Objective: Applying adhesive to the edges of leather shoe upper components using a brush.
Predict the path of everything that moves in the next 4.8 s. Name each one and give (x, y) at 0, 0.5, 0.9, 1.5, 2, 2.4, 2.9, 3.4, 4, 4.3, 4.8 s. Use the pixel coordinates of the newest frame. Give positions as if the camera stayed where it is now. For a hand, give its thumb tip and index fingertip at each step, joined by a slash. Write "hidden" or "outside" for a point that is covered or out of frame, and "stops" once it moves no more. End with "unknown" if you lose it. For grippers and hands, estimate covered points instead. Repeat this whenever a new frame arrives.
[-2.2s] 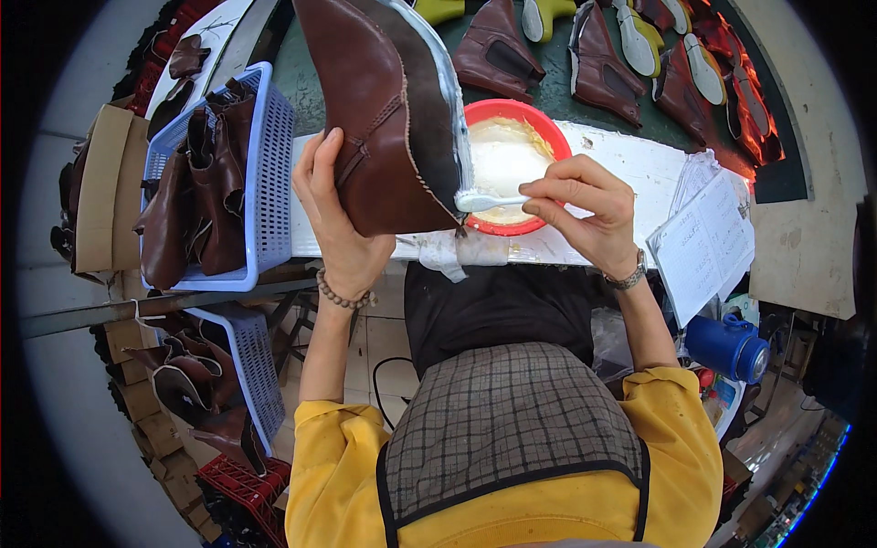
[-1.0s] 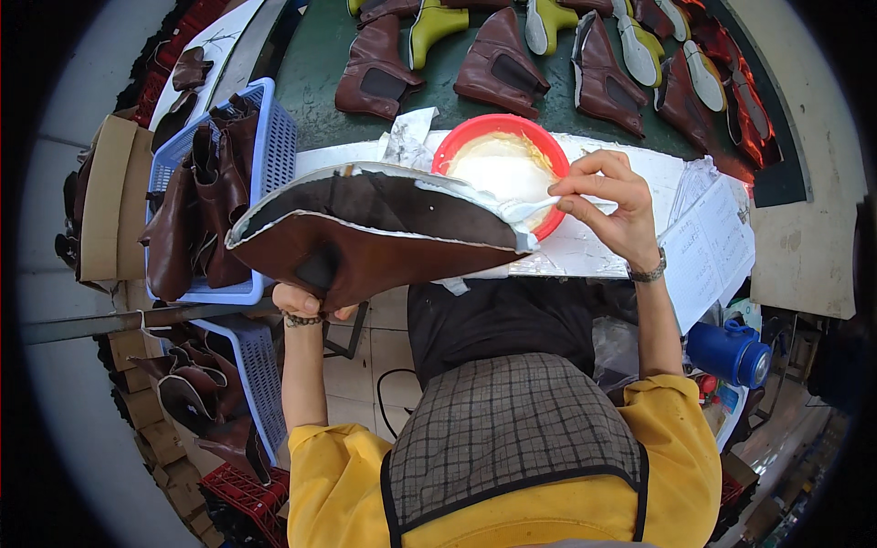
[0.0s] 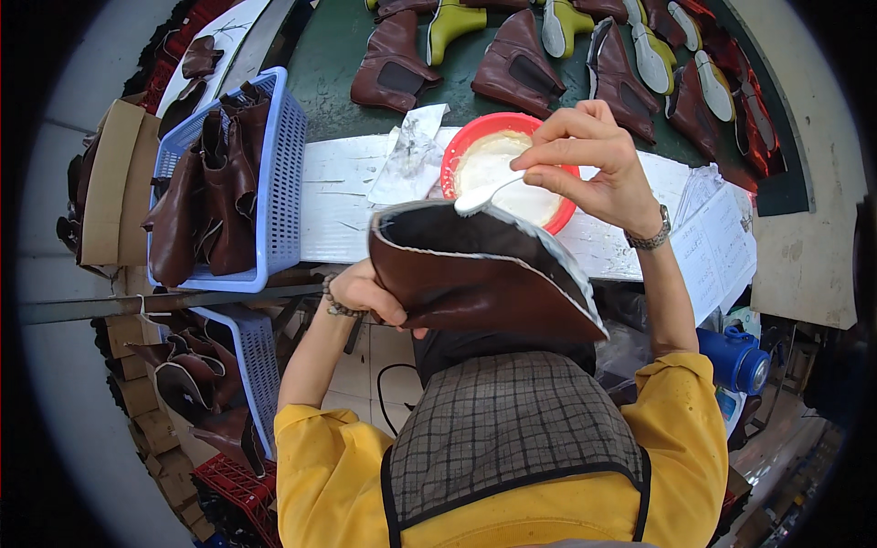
white and purple toothbrush: (500, 188) (615, 101) (617, 144) (618, 140) (620, 134) (628, 142) (560, 175) (565, 189) (559, 171) (514, 165) (540, 177)
brown leather boot upper: (473, 274) (393, 143) (322, 27) (316, 70) (332, 69) stops
brown leather boot upper: (185, 386) (185, 386) (185, 386) (185, 386) (178, 380) (133, 382) (195, 231) (372, 194) (389, 222) (418, 249) (387, 202)
left hand: (396, 322)/(449, 288) (347, 228)/(395, 176) (309, 46)/(332, 38) (306, 87)/(316, 89) (189, 373)/(171, 375) (141, 401)/(133, 402) (145, 261)/(124, 242) (433, 194)/(433, 167) (394, 183)/(392, 173) (425, 202)/(422, 192) (373, 154)/(371, 145)
right hand: (531, 182)/(526, 166) (616, 114)/(607, 113) (614, 159)/(608, 160) (616, 156)/(610, 156) (619, 147)/(614, 152) (626, 156)/(621, 163) (578, 177)/(577, 170) (587, 197)/(588, 185) (579, 184)/(578, 171) (537, 172)/(536, 155) (554, 189)/(555, 176)

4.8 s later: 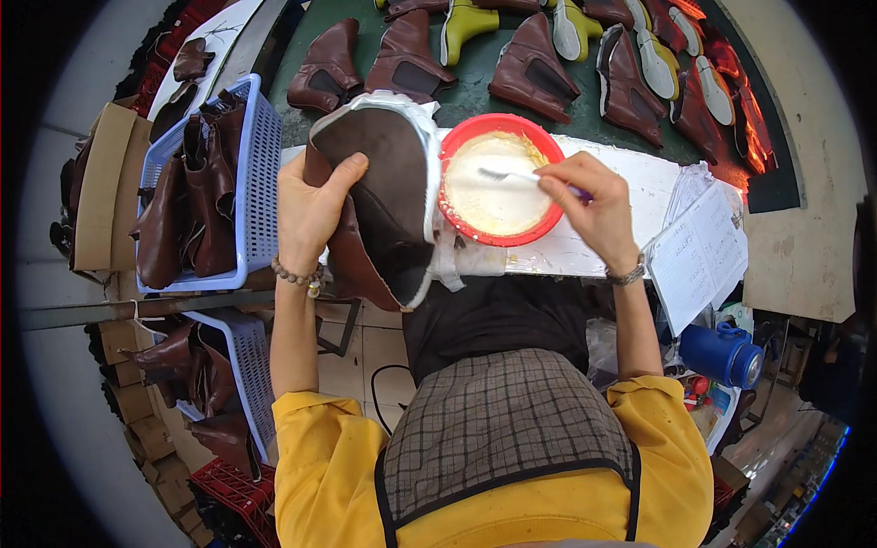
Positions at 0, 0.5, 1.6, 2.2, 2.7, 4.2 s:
white and purple toothbrush: (528, 178) (538, 183) (524, 154) (535, 148) (499, 239) (516, 182)
brown leather boot upper: (375, 205) (354, 191) (427, 202) (412, 164) (392, 126) (417, 247)
left hand: (362, 158)/(359, 149) (340, 141)/(329, 134) (403, 293)/(364, 227) (412, 276)/(337, 204) (397, 201)/(378, 189) (359, 294)/(366, 201)
right hand: (542, 189)/(542, 177) (552, 187)/(555, 181) (539, 164)/(539, 157) (554, 162)/(556, 145) (522, 245)/(520, 228) (542, 182)/(538, 169)

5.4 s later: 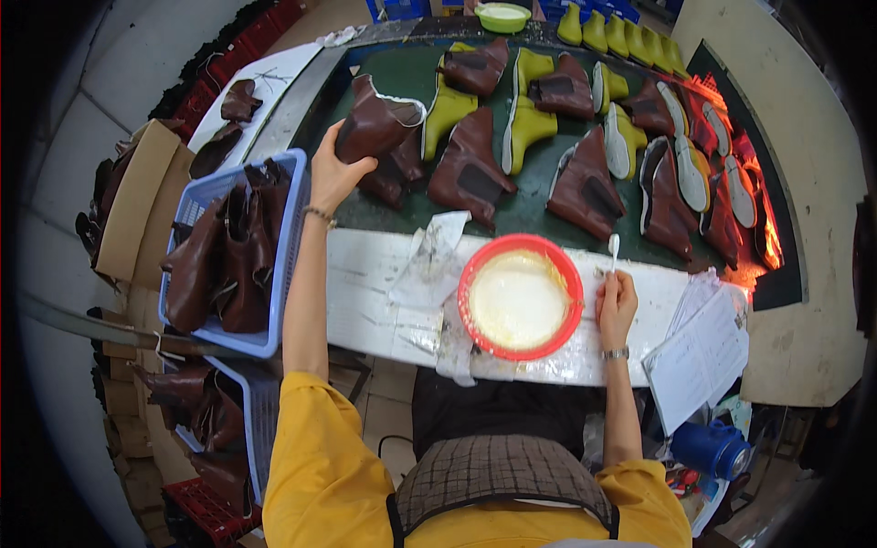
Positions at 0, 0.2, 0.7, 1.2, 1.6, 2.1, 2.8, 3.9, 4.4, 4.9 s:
white and purple toothbrush: (614, 260) (613, 265) (613, 253) (610, 270) (615, 257) (566, 296) hidden (552, 326) (536, 330) (573, 300)
brown leather boot upper: (377, 123) (388, 78) (433, 112) stops
brown leather boot upper: (195, 267) (195, 267) (212, 262) (229, 257) (165, 254) (373, 298) (362, 282) (436, 395) (448, 356) (412, 294)
left hand: (372, 161)/(351, 123) (385, 114)/(363, 76) (236, 193)/(208, 164) (229, 219)/(219, 208) (130, 235)/(115, 253) (311, 321)/(346, 304) (372, 257)/(320, 217) (466, 358)/(463, 350) (455, 294)/(454, 285) (409, 355)/(381, 259)
right hand: (610, 276)/(604, 277) (611, 282)/(605, 282) (609, 273)/(605, 267) (609, 274)/(606, 269) (611, 277)/(606, 272) (579, 299)/(579, 292) (546, 306)/(549, 302) (576, 325)/(578, 315) (553, 333)/(556, 321) (586, 307)/(590, 299)

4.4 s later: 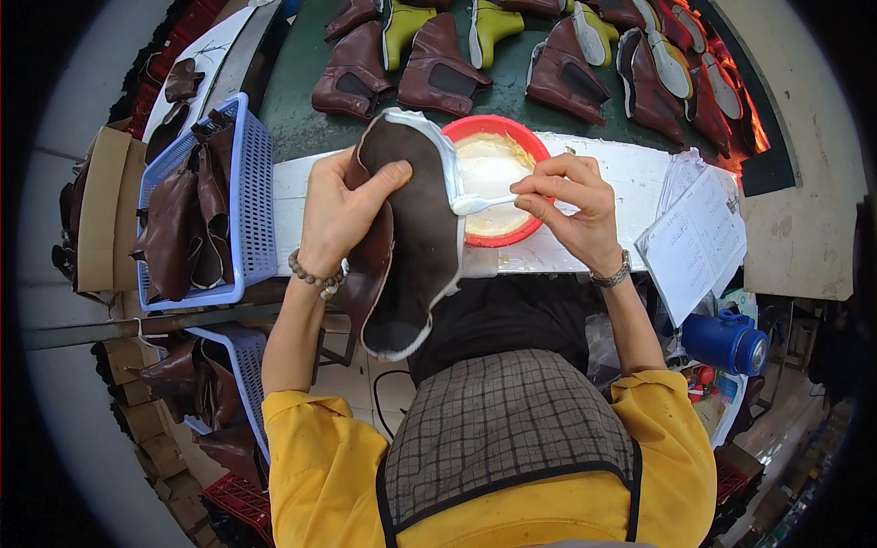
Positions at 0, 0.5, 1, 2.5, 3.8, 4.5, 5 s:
white and purple toothbrush: (504, 200) (544, 175) (543, 168) (506, 155) (545, 172) (515, 181) (481, 122)
brown leather boot upper: (404, 233) (369, 195) (346, 187) (419, 172) (348, 215) (367, 230) (400, 229)
left hand: (405, 171)/(404, 167) (380, 266)/(333, 170) (351, 264)/(328, 201) (398, 270)/(381, 184) (307, 301)/(319, 230) (299, 305)/(321, 222) (339, 311)/(374, 230)
right hand: (524, 202)/(524, 186) (559, 181)/(562, 173) (558, 175)/(560, 167) (522, 172)/(520, 160) (558, 175)/(562, 170) (536, 180)/(533, 166) (477, 228)/(481, 118)

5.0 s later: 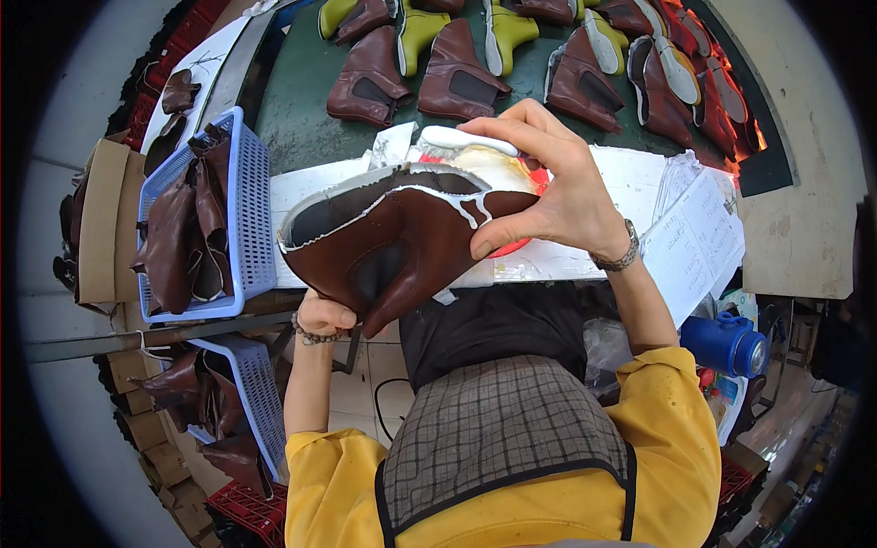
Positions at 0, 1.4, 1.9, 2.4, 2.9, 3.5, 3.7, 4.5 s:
white and purple toothbrush: (473, 140) (500, 124) (518, 152) (532, 220) (476, 218) (499, 180) (577, 142) (584, 173)
brown leather boot upper: (397, 244) (416, 255) (419, 280) (395, 269) (460, 292) (407, 264) (357, 189) (307, 104)
left hand: (339, 326)/(372, 245) (358, 330)/(391, 254) (351, 356)/(375, 262) (314, 347)/(339, 262) (383, 351)/(433, 292) (349, 337)/(377, 254) (353, 277)/(347, 233) (317, 137)/(316, 132)
right hand: (471, 245)/(473, 135) (498, 256)/(505, 113) (527, 175)/(517, 131) (544, 221)/(539, 209) (506, 206)/(499, 188) (519, 184)/(512, 172) (579, 154)/(574, 142) (578, 184)/(578, 175)

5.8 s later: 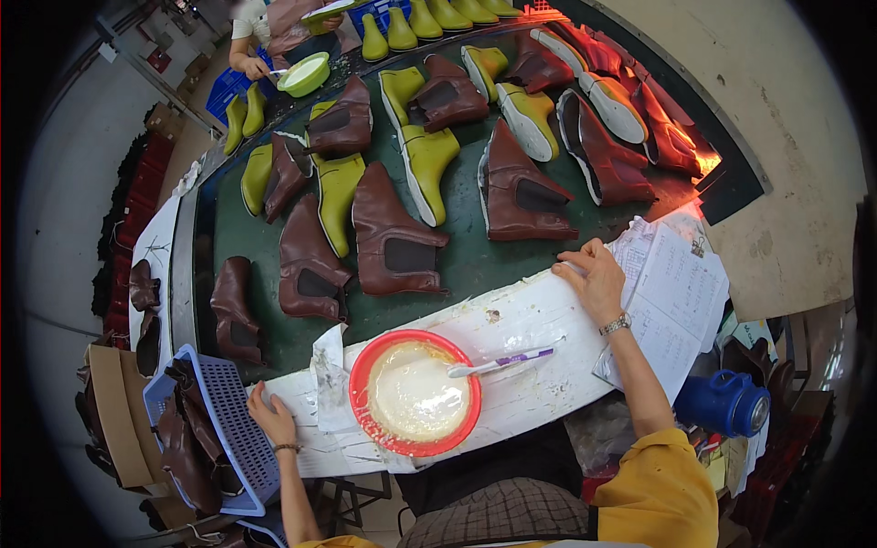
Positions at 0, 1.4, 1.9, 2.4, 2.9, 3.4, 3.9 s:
left hand: (270, 396)/(256, 383) (426, 80)/(425, 58) (443, 66)/(438, 69) (319, 194)/(330, 222) (285, 452)/(287, 454) (278, 432)/(297, 442) (288, 424)/(290, 424)
right hand: (556, 271)/(566, 260) (546, 274)/(566, 280) (545, 271)/(562, 278) (544, 266)/(560, 273) (552, 245)/(562, 250) (558, 238)/(561, 234) (559, 237)/(572, 242)

